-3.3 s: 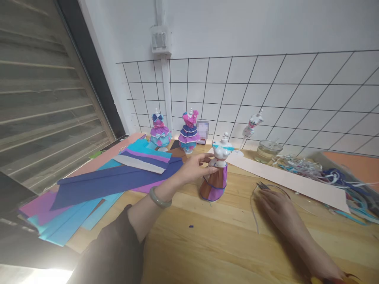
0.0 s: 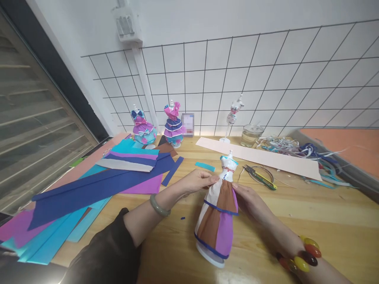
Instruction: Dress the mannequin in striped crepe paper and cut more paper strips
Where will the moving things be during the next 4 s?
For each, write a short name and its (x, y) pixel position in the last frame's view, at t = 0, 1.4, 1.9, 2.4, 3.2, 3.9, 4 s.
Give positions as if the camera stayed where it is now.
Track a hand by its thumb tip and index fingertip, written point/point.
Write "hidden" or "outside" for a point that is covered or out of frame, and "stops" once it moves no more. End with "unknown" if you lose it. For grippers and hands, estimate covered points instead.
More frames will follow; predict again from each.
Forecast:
mannequin in brown, purple and white striped skirt: (220, 209) (231, 198) (230, 195) (235, 187) (210, 159) (196, 153) (196, 153)
left hand: (221, 179)/(221, 189) (226, 193)/(227, 191) (214, 185)/(213, 187) (210, 180)/(221, 175) (211, 163)/(211, 155) (197, 152)/(197, 145) (197, 152)/(197, 145)

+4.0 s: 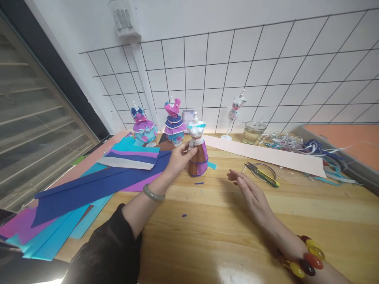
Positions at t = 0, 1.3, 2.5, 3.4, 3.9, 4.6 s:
left hand: (198, 150)/(198, 142) (196, 150)/(197, 143) (189, 147)/(196, 145) (175, 169)/(178, 169) (156, 172)/(157, 171) (165, 175)/(163, 169)
right hand: (238, 180)/(229, 173) (233, 182)/(226, 175) (233, 182)/(224, 176) (225, 191)/(221, 189) (225, 194)/(221, 191) (224, 195)/(221, 191)

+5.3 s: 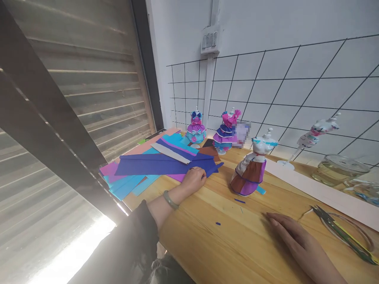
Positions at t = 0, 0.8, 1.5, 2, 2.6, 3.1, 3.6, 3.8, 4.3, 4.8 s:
short dark blue crepe paper strip: (213, 168) (288, 211) (268, 215) (261, 217) (249, 222) (249, 220) (247, 217) (250, 215) (260, 205) (280, 166)
left hand: (204, 177)/(205, 179) (235, 221)/(237, 225) (235, 215)/(235, 217) (232, 217)/(234, 218) (241, 221)/(243, 206) (239, 219)/(243, 205) (236, 219)/(239, 196) (233, 215)/(239, 200) (234, 192)/(238, 183) (251, 159)/(245, 156)
right hand: (271, 223)/(265, 219) (282, 230)/(266, 208) (278, 224)/(272, 215) (274, 224)/(271, 223) (266, 223)/(265, 226) (264, 223)/(260, 210) (266, 222)/(263, 210) (269, 221)/(265, 211) (279, 216)/(279, 207) (303, 169)/(300, 166)

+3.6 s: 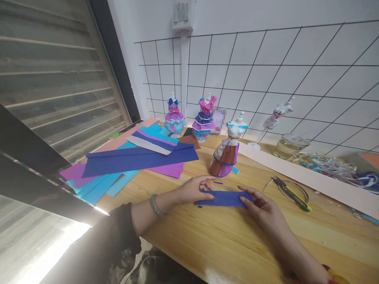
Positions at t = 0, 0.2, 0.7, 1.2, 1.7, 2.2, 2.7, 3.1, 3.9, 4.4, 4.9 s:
mannequin in brown, purple and white striped skirt: (227, 152) (227, 152) (227, 152) (227, 152) (227, 152) (227, 152) (234, 164) (228, 169) (218, 172) (219, 165) (227, 158)
short dark blue crepe paper strip: (224, 199) (225, 197) (230, 184) (242, 147) (236, 141) (236, 143) (236, 145) (236, 148) (228, 146) (229, 145) (235, 147)
left hand: (215, 201)/(218, 179) (213, 197)/(217, 183) (213, 177)/(216, 167) (226, 144)/(221, 142) (226, 140)/(219, 138) (225, 139)/(218, 137) (229, 141)/(222, 138) (232, 144)/(223, 141) (223, 142)/(218, 140) (227, 140)/(222, 139) (231, 142)/(227, 139)
right hand: (240, 198)/(237, 188) (242, 197)/(239, 189) (250, 191)/(249, 183) (268, 148)/(265, 145) (258, 141)/(257, 136) (255, 141)/(258, 133) (257, 140)/(258, 132) (252, 143)/(251, 136) (242, 143)/(242, 142) (239, 146)/(245, 138) (241, 145)/(255, 131)

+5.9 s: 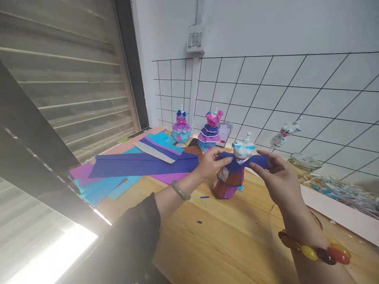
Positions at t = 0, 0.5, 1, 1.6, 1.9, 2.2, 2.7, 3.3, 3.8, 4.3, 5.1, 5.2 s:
mannequin in brown, purple and white striped skirt: (233, 172) (233, 172) (233, 172) (233, 172) (233, 172) (233, 172) (233, 173) (236, 180) (238, 184) (238, 184) (229, 171) (229, 172)
left hand: (236, 159)/(230, 158) (231, 163)/(223, 161) (227, 161)/(222, 157) (226, 160)/(222, 157) (226, 159)/(222, 157) (226, 158)/(222, 156) (227, 159)/(225, 155) (228, 154)/(226, 152) (230, 154)/(229, 151) (227, 153)/(226, 151) (225, 155)/(222, 152) (225, 156)/(221, 154)
right hand: (249, 163)/(256, 152) (259, 167)/(255, 166) (262, 164)/(256, 164) (255, 162)/(249, 164) (254, 162)/(247, 163) (254, 162)/(247, 163) (252, 163)/(247, 163) (253, 161)/(245, 160) (251, 161)/(245, 160) unknown

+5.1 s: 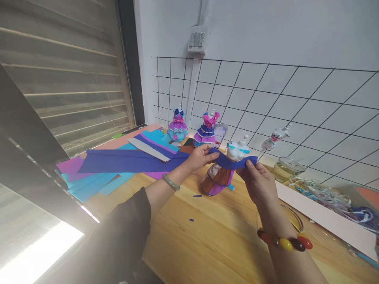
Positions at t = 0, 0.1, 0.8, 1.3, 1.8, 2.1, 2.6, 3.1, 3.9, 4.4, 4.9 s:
short dark blue crepe paper strip: (233, 164) (233, 164) (229, 163) (214, 212) (195, 201) (180, 203) (161, 181) (163, 178) (163, 178) hidden hidden
stack of white, blue, purple and cyan paper strips: (154, 147) (154, 147) (154, 147) (154, 147) (154, 147) (154, 147) (154, 147) (154, 147) (152, 136) (163, 165) (164, 167)
left hand: (220, 155)/(216, 152) (220, 156)/(216, 154) (212, 155)/(212, 151) (206, 149)/(206, 158) (193, 205)/(193, 202) (174, 205)/(173, 205) (159, 181)/(157, 182) (157, 170)/(157, 164) (148, 140)/(150, 140) (174, 176)/(175, 176) (175, 185)/(178, 177)
right hand: (247, 161)/(244, 161) (247, 161)/(243, 161) (246, 164)/(243, 164) (231, 201)/(232, 203) (207, 193)/(208, 200) (201, 196)/(203, 202) (175, 223)/(179, 227) (176, 220)/(178, 222) (176, 217)/(178, 219) stops

